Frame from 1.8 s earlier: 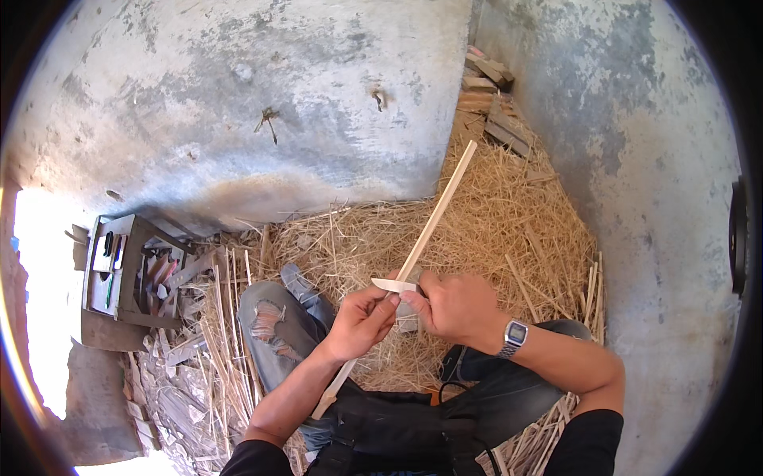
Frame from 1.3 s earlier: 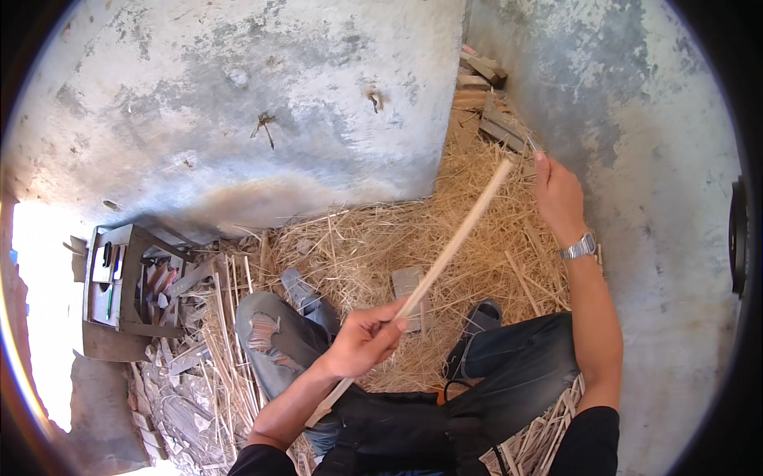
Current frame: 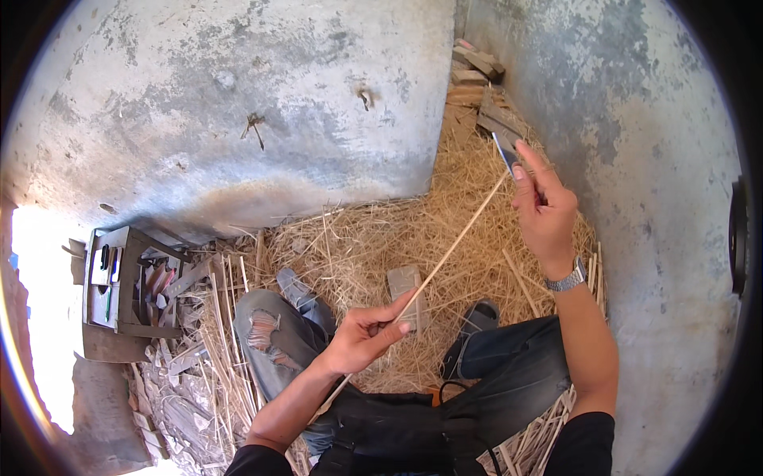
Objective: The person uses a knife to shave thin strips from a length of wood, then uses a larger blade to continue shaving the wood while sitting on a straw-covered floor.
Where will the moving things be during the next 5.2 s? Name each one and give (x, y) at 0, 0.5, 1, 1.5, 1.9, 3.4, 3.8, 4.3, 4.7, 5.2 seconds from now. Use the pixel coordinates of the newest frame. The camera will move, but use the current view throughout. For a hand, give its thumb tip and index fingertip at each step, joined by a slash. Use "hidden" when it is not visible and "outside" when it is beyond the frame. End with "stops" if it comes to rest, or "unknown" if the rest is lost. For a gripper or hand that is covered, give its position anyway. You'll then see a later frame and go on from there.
long thin bamboo strip: (420, 289) (404, 282) (406, 283) (403, 279) (392, 282) (438, 200) (439, 212) (439, 211) (449, 209) (445, 210)
small knife with pink handle: (511, 164) (426, 233) (383, 288) (381, 285) (404, 244) (392, 270) (434, 201) (416, 235) (469, 160) (471, 165)
left hand: (406, 327)/(414, 294) (398, 322)/(397, 283) (398, 324)/(400, 286) (396, 318)/(399, 281) (395, 313)/(400, 279) (377, 301)/(391, 281) (382, 304)/(399, 288) (382, 301)/(400, 286) (387, 304)/(403, 308) (385, 301)/(405, 293)
right hand: (519, 169)/(516, 153) (456, 241)/(429, 222) (426, 293)/(390, 277) (419, 292)/(389, 269) (426, 257)/(402, 236) (418, 280)/(388, 262) (448, 213)/(442, 187) (438, 252)/(418, 227) (478, 182)/(471, 153) (477, 189)/(469, 163)

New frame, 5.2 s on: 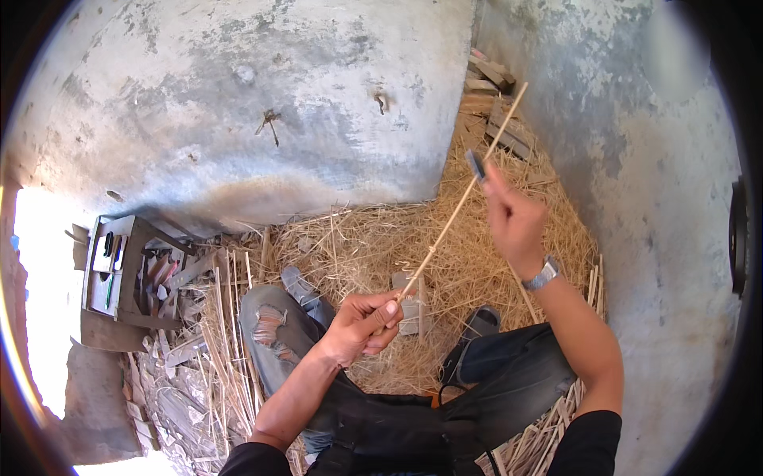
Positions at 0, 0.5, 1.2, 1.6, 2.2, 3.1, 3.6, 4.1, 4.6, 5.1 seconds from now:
long thin bamboo strip: (454, 214) (442, 212) (455, 215) (470, 223) (426, 212) (449, 214) (468, 231) (444, 228) (456, 217) (432, 214)
small knife with pink handle: (480, 173) (437, 221) (426, 231) (476, 189) (417, 254) (434, 260) (432, 284) (438, 329) (478, 203) (405, 254)
left hand: (393, 300)/(412, 293) (390, 296)/(407, 301) (395, 299)/(414, 295) (408, 305)/(417, 290) (390, 289)/(390, 273) (397, 294)/(399, 270) (410, 308)/(408, 299) (401, 288)/(400, 288) (402, 289)/(400, 269) (391, 291)/(384, 272)
right hand: (485, 196)/(479, 170) (444, 246)/(429, 219) (432, 246)/(426, 222) (479, 200)/(478, 179) (424, 267)/(416, 240) (421, 271)/(442, 279) (426, 295)/(443, 290) (422, 360)/(438, 352) (486, 210)/(482, 182) (422, 268)/(410, 240)

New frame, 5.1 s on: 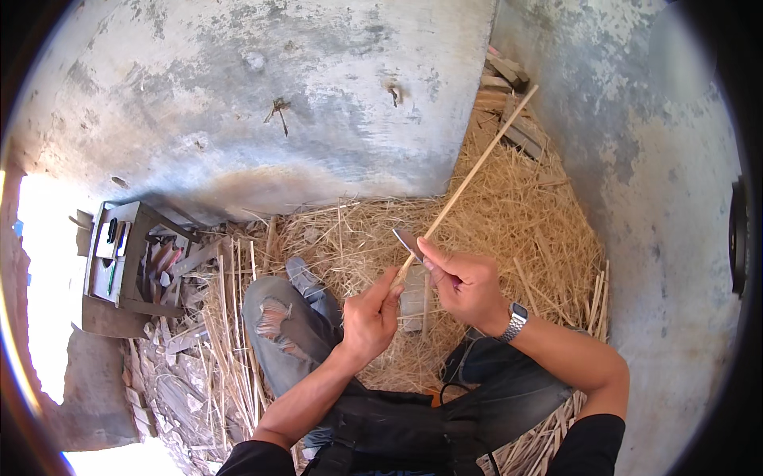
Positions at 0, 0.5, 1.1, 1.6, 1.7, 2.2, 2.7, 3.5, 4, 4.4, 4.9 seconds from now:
long thin bamboo strip: (445, 211) (461, 212) (464, 219) (451, 224) (455, 213) (465, 206) (468, 217) (469, 208) (470, 217) (469, 212) (467, 212)
small knife with pink handle: (416, 251) (440, 264) (448, 265) (431, 328) (450, 298) (442, 273) (455, 290) (442, 236) (417, 262) (465, 292) (431, 254)
left hand: (399, 288)/(393, 268) (402, 290)/(397, 268) (405, 292)/(412, 269) (411, 288)/(410, 274) (407, 285)/(405, 269) (406, 290)/(413, 264) (414, 288)/(414, 271) (416, 290)/(417, 271) (415, 292)/(413, 274) (411, 288)/(410, 271) (413, 287)/(415, 262)
right hand: (432, 267)/(422, 237) (443, 260)/(428, 245) (431, 272)/(447, 283) (412, 344)/(433, 339) (417, 311)/(439, 313) (424, 279)/(434, 283) (433, 298)/(460, 301) (454, 250)/(446, 219) (425, 272)/(414, 247) (445, 262)/(427, 236) (447, 267)/(431, 239)

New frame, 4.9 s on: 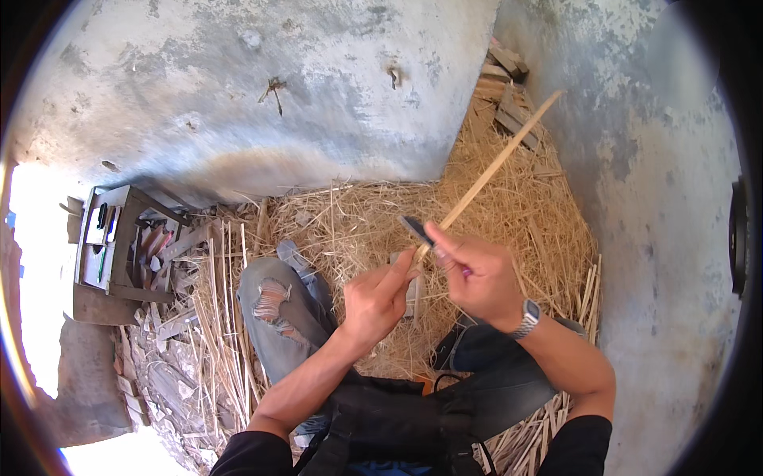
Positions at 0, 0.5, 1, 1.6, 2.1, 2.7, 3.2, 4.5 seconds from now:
long thin bamboo strip: (466, 199) (472, 232) (457, 190) (452, 199) (463, 199) (481, 191) (463, 190) (459, 182)
small knife with pink handle: (429, 240) (407, 286) (439, 260) (437, 256) (489, 211) (474, 218) (459, 206) (462, 223)
left hand: (408, 273)/(412, 248) (405, 284)/(407, 267) (401, 273)/(400, 248) (408, 280)/(409, 254) (382, 256)/(404, 259) (417, 284)/(432, 269) (411, 283)/(421, 260) (407, 282)/(411, 249)
right hand: (445, 254)/(431, 225) (416, 281)/(397, 266) (421, 273)/(428, 254) (426, 267)/(440, 268) (461, 221)/(482, 220) (460, 222)/(463, 220) (466, 214)/(472, 227) (437, 236)/(448, 240)

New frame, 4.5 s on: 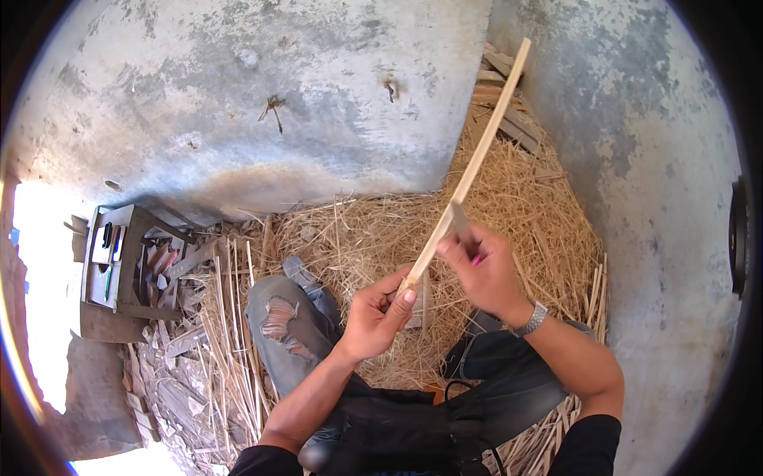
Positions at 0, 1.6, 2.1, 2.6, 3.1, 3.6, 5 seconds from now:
long thin bamboo strip: (460, 193) (477, 202) (475, 197) (449, 193) (452, 193) (438, 176) (501, 209)
small knife with pink handle: (465, 233) (486, 178) (479, 182) (432, 223) (404, 264) (456, 253) (538, 237)
left hand: (413, 294)/(416, 261) (401, 287)/(424, 264) (403, 281)/(425, 257) (395, 275)/(416, 254) (389, 274)/(412, 266) (395, 274)/(407, 244) (407, 309)/(425, 276)
right hand: (440, 248)/(451, 251) (488, 211)/(478, 168) (489, 209)/(481, 170) (447, 241)/(431, 208) (419, 279)/(405, 251) (435, 259)/(430, 248) (539, 168)/(529, 183)

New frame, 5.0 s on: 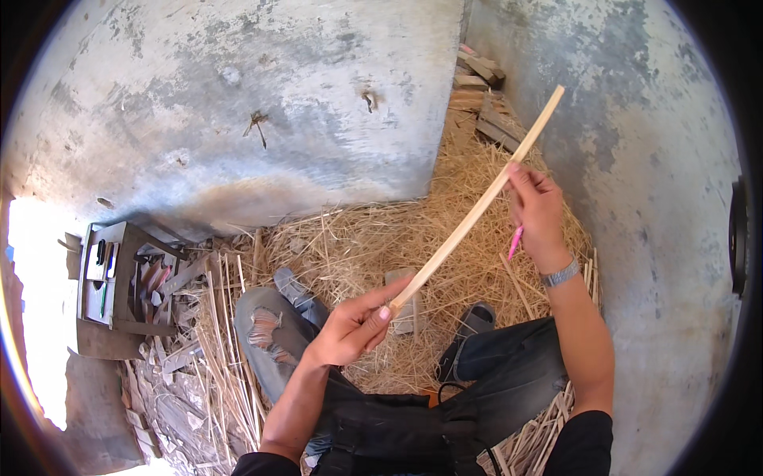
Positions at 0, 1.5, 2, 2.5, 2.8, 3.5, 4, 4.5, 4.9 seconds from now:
long thin bamboo strip: (477, 211) (412, 261) (418, 276) (434, 268) (443, 276) (419, 297) (402, 311) (401, 288) (404, 301)
small knife with pink handle: (517, 236) (446, 206) (483, 173) (543, 178) (529, 183) (506, 168) (481, 187) (429, 213) (484, 171)
left hand: (390, 312)/(406, 280) (391, 311)/(401, 278) (392, 325)/(402, 293) (396, 326)/(409, 293) (408, 325)/(422, 295) (402, 321)/(418, 287) (393, 324)/(411, 289) (388, 305)/(407, 273) (392, 313)/(411, 280)
right hand: (514, 168)/(506, 183) (444, 218)/(457, 224) (483, 176)/(492, 195) (533, 159)/(520, 180) (503, 179)/(498, 186) (506, 178)/(507, 146) (486, 196)/(480, 171) (448, 236)/(428, 208) (489, 190)/(481, 164)

